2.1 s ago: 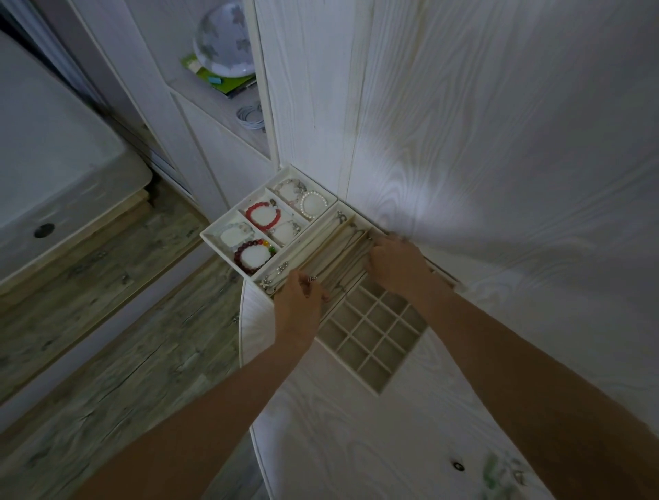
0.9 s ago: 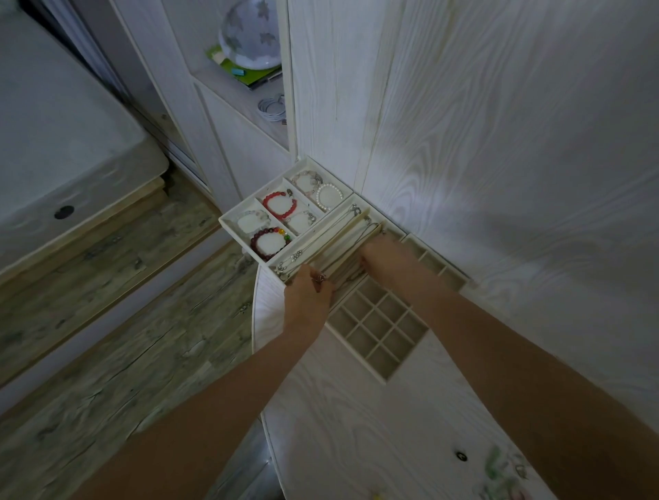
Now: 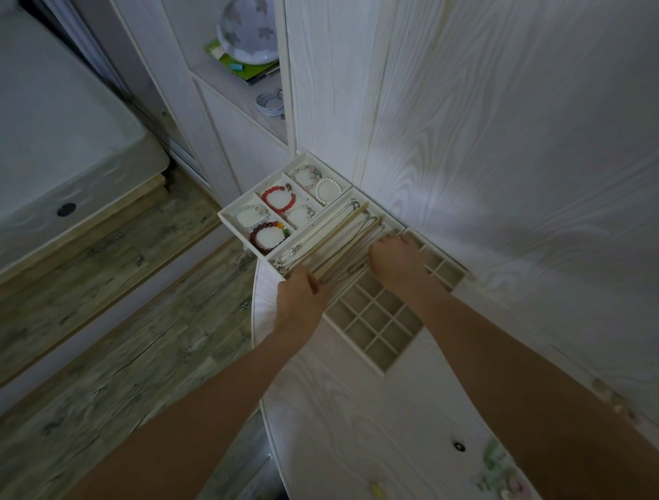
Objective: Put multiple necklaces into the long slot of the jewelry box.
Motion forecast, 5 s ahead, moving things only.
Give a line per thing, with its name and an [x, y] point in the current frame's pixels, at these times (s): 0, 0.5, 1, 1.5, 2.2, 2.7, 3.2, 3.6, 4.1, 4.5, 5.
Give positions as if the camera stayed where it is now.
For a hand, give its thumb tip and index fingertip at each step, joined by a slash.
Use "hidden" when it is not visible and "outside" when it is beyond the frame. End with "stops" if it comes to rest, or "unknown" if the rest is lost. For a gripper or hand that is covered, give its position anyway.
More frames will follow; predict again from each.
left hand: [320, 285]/[318, 286] [311, 282]/[311, 283] [305, 291]/[309, 287] [324, 285]/[333, 278] [327, 286]/[337, 278] [299, 311]/[321, 312] [302, 298]/[319, 294] [301, 301]/[323, 299] [294, 297]/[314, 287] [300, 297]/[324, 289] [300, 295]/[326, 286]
right hand: [383, 253]/[378, 262] [385, 255]/[376, 263] [384, 256]/[375, 258] [392, 250]/[386, 247] [389, 252]/[389, 240] [384, 256]/[377, 252] [379, 263]/[371, 250] [380, 265]/[370, 252] [367, 275]/[357, 263] stops

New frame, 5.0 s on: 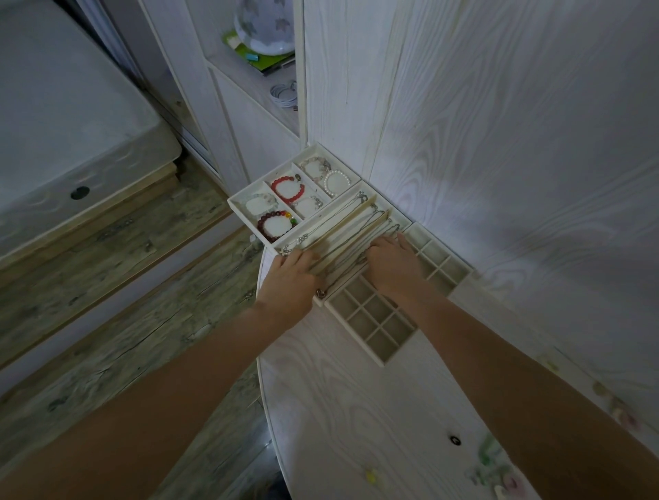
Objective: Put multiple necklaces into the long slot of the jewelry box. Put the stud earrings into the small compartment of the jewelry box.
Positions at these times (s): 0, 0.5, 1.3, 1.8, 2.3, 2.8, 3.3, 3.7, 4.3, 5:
green drop earring: [485, 448] [485, 448] [485, 448] [485, 448] [485, 448] [485, 448] [485, 448] [485, 448] [489, 462] [498, 445]
green drop earring: [491, 460] [491, 460] [491, 460] [491, 460] [491, 460] [491, 460] [491, 460] [491, 460] [511, 472] [526, 468]
left hand: [305, 282]/[331, 275] [305, 284]/[317, 278] [305, 283]/[317, 276] [305, 279]/[314, 278] [306, 280]/[317, 279] [311, 284]/[326, 283] [325, 295]/[342, 285] [409, 374]/[424, 364] [494, 475]/[489, 441] [511, 450]/[501, 453]
right hand: [370, 264]/[365, 252] [377, 262]/[369, 252] [381, 248]/[369, 226] [391, 247]/[378, 217] [394, 247]/[381, 213] [392, 256]/[379, 235] [398, 278]/[379, 245] [496, 392]/[480, 360] [516, 488]/[507, 458] [526, 478]/[533, 484]

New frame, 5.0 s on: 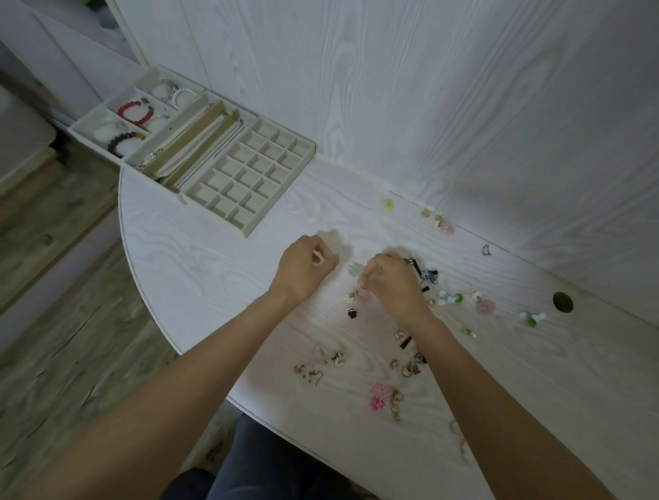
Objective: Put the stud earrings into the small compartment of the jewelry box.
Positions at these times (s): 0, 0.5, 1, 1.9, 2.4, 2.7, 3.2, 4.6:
green drop earring: [332, 258] [284, 215] [270, 188] [298, 191] [304, 196] [297, 188] [273, 190] [193, 186]
green drop earring: [357, 270] [344, 207] [326, 180] [332, 186] [336, 190] [331, 194] [322, 201] hidden
left hand: [337, 255]/[330, 260] [289, 202]/[281, 205] [272, 174]/[269, 176] [299, 178]/[301, 171] [303, 193]/[300, 179] [292, 187]/[292, 175] [268, 188]/[273, 179] [169, 181]/[175, 183]
right hand: [361, 279]/[363, 279] [345, 219]/[357, 217] [311, 189]/[304, 178] [322, 190]/[336, 198] [314, 196]/[313, 203] [323, 200]/[332, 207] [306, 177]/[294, 179] [215, 186]/[213, 197]

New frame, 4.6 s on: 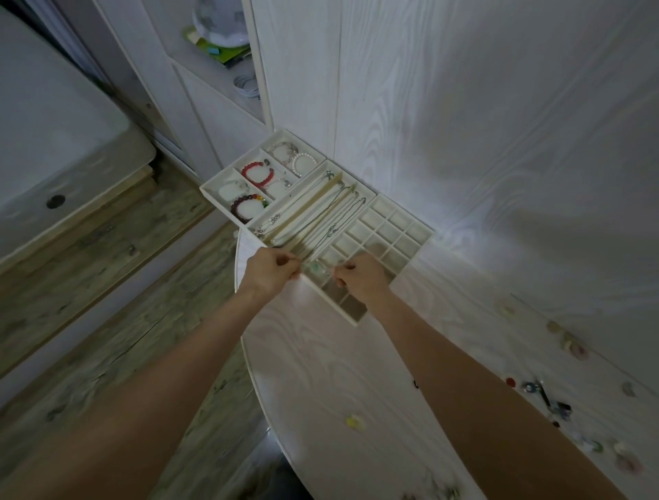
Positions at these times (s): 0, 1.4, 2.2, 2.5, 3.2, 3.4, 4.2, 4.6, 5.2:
small silver earring: hidden hidden hidden hidden hidden hidden [334, 276] [306, 257] hidden
left hand: [295, 263]/[301, 265] [293, 282]/[310, 270] [283, 275]/[309, 263] [287, 274]/[309, 261] [289, 275]/[310, 262] [288, 277]/[314, 259] [325, 271]/[330, 256] [300, 240]/[301, 254] [348, 272]/[349, 277]
right hand: [335, 270]/[339, 288] [331, 274]/[330, 289] [337, 265]/[328, 271] [332, 272]/[329, 277] [334, 275]/[331, 275] [324, 270]/[315, 266] [334, 264]/[322, 261] [330, 270]/[322, 262] [330, 262]/[323, 243]

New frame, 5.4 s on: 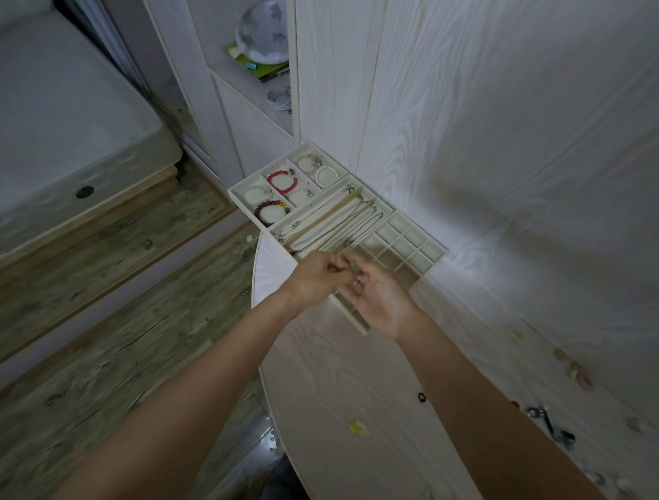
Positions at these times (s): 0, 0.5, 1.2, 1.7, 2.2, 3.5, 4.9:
green drop earring: [355, 272] [340, 277] [335, 277] [334, 280] stops
left hand: [352, 275]/[355, 282] [335, 275]/[329, 276] [320, 270]/[319, 269] [310, 267]/[317, 271] [315, 271]/[319, 269] [298, 278]/[317, 268] [317, 268]/[334, 263]
right hand: [351, 257]/[338, 254] [349, 277]/[348, 267] [353, 279]/[345, 283] [353, 277]/[345, 283] [349, 274]/[344, 282] [359, 275]/[349, 277] [351, 275]/[340, 270]

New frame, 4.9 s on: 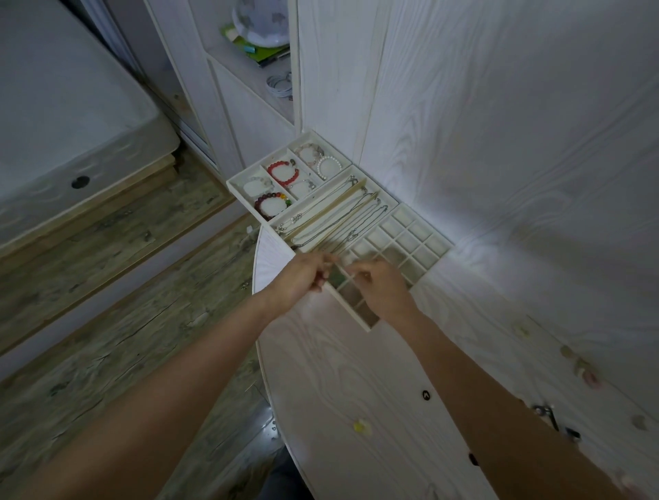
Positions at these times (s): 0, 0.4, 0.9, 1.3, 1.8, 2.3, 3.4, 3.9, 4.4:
small silver earring: [331, 264] [358, 282] [384, 318] [379, 313] [356, 287] [356, 287] [355, 295] stops
left hand: [320, 264]/[338, 259] [353, 279]/[366, 260] [383, 313]/[382, 292] [366, 323]/[372, 313] [341, 285]/[344, 286] [336, 294]/[339, 291] [327, 298]/[357, 280] [324, 294]/[354, 280] [329, 293]/[346, 282]
right hand: [355, 271]/[344, 266] [369, 283]/[357, 266] [388, 316]/[395, 318] [385, 307]/[390, 307] [367, 291]/[364, 293] [368, 284]/[368, 292] [375, 291]/[369, 291] [359, 291]/[362, 293] [362, 292]/[359, 296]

